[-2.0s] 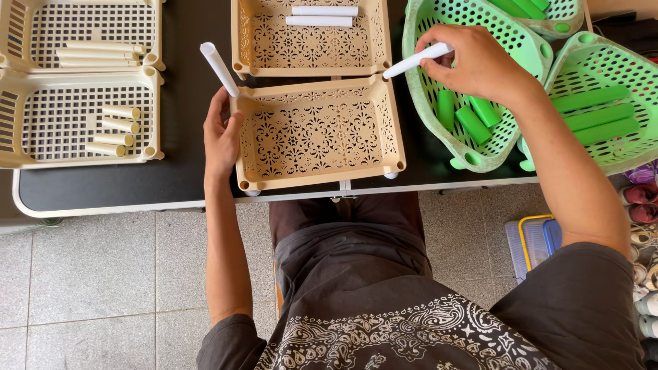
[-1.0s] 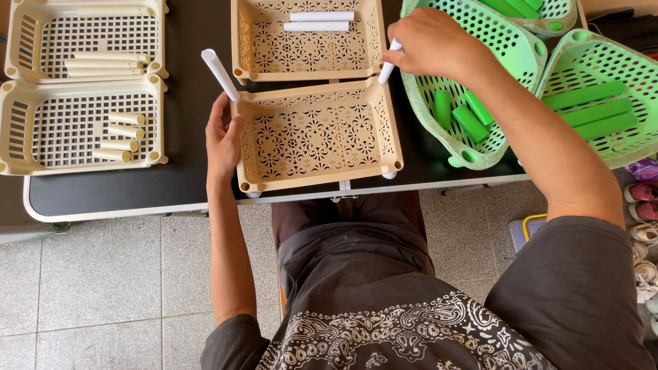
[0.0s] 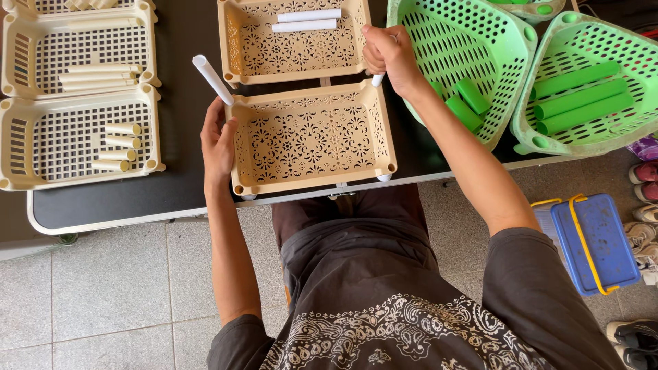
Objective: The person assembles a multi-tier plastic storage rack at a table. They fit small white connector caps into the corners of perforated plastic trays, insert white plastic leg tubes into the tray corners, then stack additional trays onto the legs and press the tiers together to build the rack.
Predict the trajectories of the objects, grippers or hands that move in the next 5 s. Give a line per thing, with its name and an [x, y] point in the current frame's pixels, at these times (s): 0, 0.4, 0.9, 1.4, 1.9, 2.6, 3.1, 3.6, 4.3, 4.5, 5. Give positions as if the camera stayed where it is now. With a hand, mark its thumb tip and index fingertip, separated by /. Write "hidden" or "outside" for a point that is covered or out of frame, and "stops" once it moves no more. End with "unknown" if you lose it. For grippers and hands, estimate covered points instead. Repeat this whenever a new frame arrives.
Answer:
white leg tube: [381, 68] [386, 63] [386, 57] [375, 49] stops
white leg tube: [309, 15] [309, 15] [309, 15] [309, 15] [304, 16] outside [434, 117] [411, 141] [404, 146] stops
right hand: [368, 31]/[394, 58] [380, 20]/[381, 57] [375, 22]/[376, 58] outside/[354, 24] [330, 30]/[327, 19] outside [443, 107]/[447, 98] [412, 141]/[417, 131] [397, 145]/[420, 146] [395, 146]/[421, 147] [392, 157]/[411, 159]

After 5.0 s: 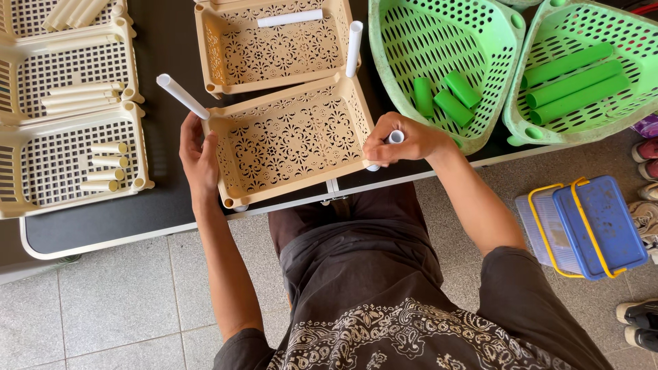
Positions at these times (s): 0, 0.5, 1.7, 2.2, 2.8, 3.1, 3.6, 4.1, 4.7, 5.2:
tan floral tray with white feet: [293, 140] [294, 139] [290, 142] [288, 142] [286, 144] [285, 142] [279, 145] [294, 163] [294, 173] [299, 176]
white leg tube: [290, 18] [290, 18] [290, 18] [290, 18] [296, 34] [293, 35] outside [211, 192] [197, 201] [195, 205]
right hand: [375, 161]/[395, 162] [372, 150]/[404, 154] [404, 61]/[386, 77] outside [323, 38]/[322, 27] [320, 39]/[319, 28] outside [228, 180]/[223, 167] [204, 194]/[200, 183] [197, 202]/[190, 190]

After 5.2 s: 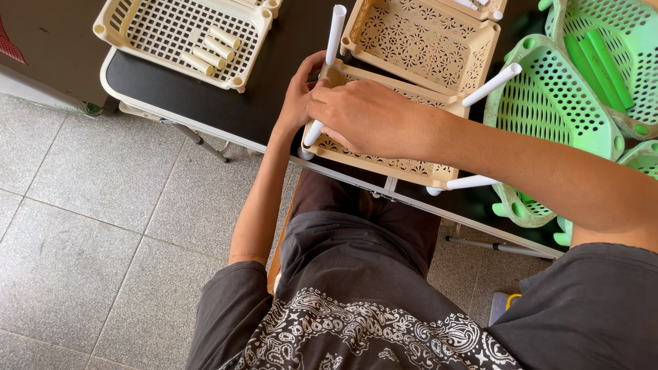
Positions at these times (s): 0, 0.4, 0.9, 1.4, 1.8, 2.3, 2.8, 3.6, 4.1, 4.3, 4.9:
tan floral tray with white feet: [391, 162] [401, 108] [403, 109] [424, 107] [412, 119] [415, 126] [411, 129] [404, 130] [405, 126] [402, 127] [398, 119]
tan floral tray: [422, 41] [422, 41] [422, 41] [422, 41] [422, 41] [422, 41] [422, 41] [422, 41] [417, 38] [417, 30] outside
white leg tube: [472, 182] [472, 182] [472, 182] [472, 182] [472, 182] [498, 180] [512, 181] [621, 160] stops
left hand: [327, 78]/[329, 53] [329, 79]/[329, 53] [329, 78]/[330, 51] [319, 64]/[330, 51] [292, 89]/[321, 84] [313, 107]/[334, 129] [319, 104]/[332, 134] [313, 102]/[317, 144] [314, 101]/[319, 143] [312, 103]/[319, 143] [310, 100]/[317, 134]
right hand: [324, 130]/[327, 117] [328, 140]/[326, 130] [310, 144]/[322, 129] [325, 154]/[334, 96] [506, 160]/[526, 125] [514, 153]/[495, 173] [514, 157]/[490, 178] [551, 98]/[519, 104] [476, 62]/[495, 76] [483, 41]/[489, 53] outside/[626, 6]

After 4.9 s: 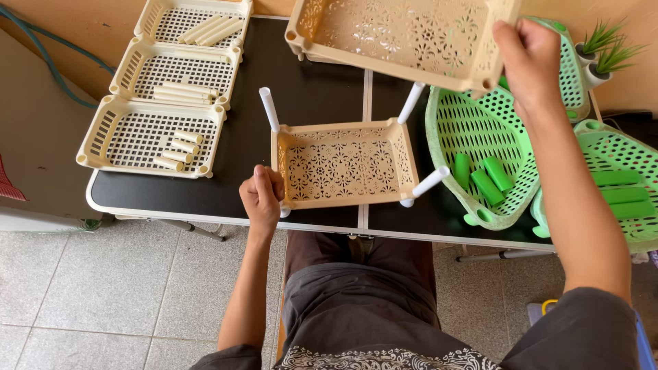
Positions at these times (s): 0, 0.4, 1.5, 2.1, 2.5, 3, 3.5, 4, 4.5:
tan floral tray with white feet: [343, 164] [345, 166] [352, 174] stops
tan floral tray: [401, 31] [375, 87] [363, 103] [361, 108] stops
white leg tube: [431, 181] [431, 181] [431, 181] [431, 181] [431, 181] [463, 162] [463, 163] [466, 162] [461, 164]
white leg tube: [272, 193] [271, 167] [280, 168] stops
left hand: [260, 168]/[275, 194] [249, 137]/[277, 153] [261, 154]/[269, 121] [267, 151]/[274, 119] [255, 147]/[271, 138] [256, 143]/[284, 155] [257, 145]/[286, 159] [259, 143]/[293, 152] [258, 141]/[286, 154]
right hand: [501, 28]/[489, 40] [473, 82]/[466, 92] [451, 97]/[446, 109] [446, 102]/[442, 113] [477, 105]/[442, 121] [465, 138]/[424, 149] [462, 141]/[424, 151] [460, 142]/[430, 162] [460, 146]/[435, 150]

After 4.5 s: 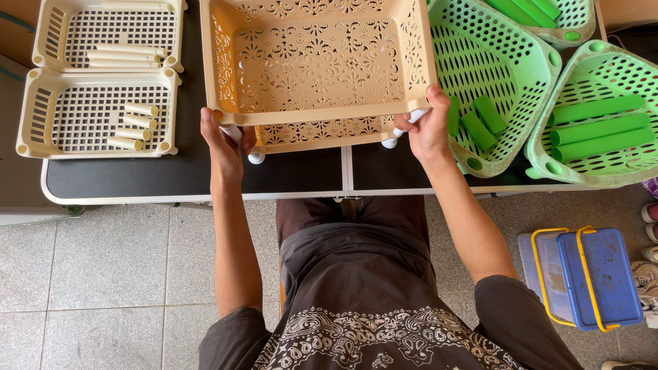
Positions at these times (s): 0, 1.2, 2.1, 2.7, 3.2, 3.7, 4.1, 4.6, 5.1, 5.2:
tan floral tray with white feet: [323, 135] [323, 135] [320, 127] [323, 108] [322, 133] [337, 146] [337, 153] stops
tan floral tray: [318, 59] [320, 60] [294, 51] [253, 41] [323, 34] [340, 52] [338, 64] [339, 68] stops
white leg tube: [413, 118] [412, 120] [402, 80] outside hidden hidden hidden hidden hidden hidden
white leg tube: [234, 134] [233, 134] [238, 155] [310, 151] [393, 128] [400, 140] [395, 145] stops
left hand: [201, 111]/[241, 120] [209, 109]/[236, 121] [204, 145]/[226, 146] [316, 153]/[302, 157] [373, 161]/[369, 153] [292, 145]/[276, 126] [299, 145]/[280, 134] [298, 143]/[281, 134] [299, 149]/[285, 135] [301, 149]/[285, 136]
right hand: [435, 86]/[408, 94] [435, 85]/[405, 92] [431, 73]/[431, 40] [321, 178]/[316, 145] [370, 157]/[373, 138] stops

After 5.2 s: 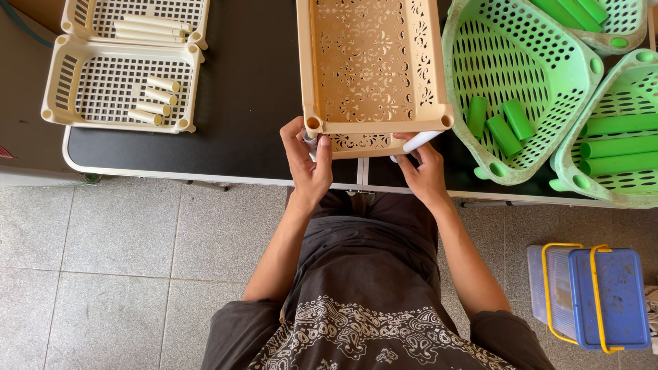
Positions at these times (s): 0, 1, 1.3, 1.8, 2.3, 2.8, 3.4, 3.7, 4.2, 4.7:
left hand: [322, 138]/[307, 123] [294, 116]/[323, 135] [305, 120]/[324, 136] [305, 122]/[321, 138] [306, 122]/[323, 108] [309, 122]/[322, 100] [309, 122]/[321, 101] [308, 122]/[321, 99] [303, 125]/[325, 119] [304, 121]/[327, 118]
right hand: [393, 153]/[396, 136] [393, 154]/[396, 135] [392, 154]/[396, 135] [392, 153]/[396, 135] [392, 154]/[396, 135] [391, 163]/[422, 117] [381, 137]/[394, 114] stops

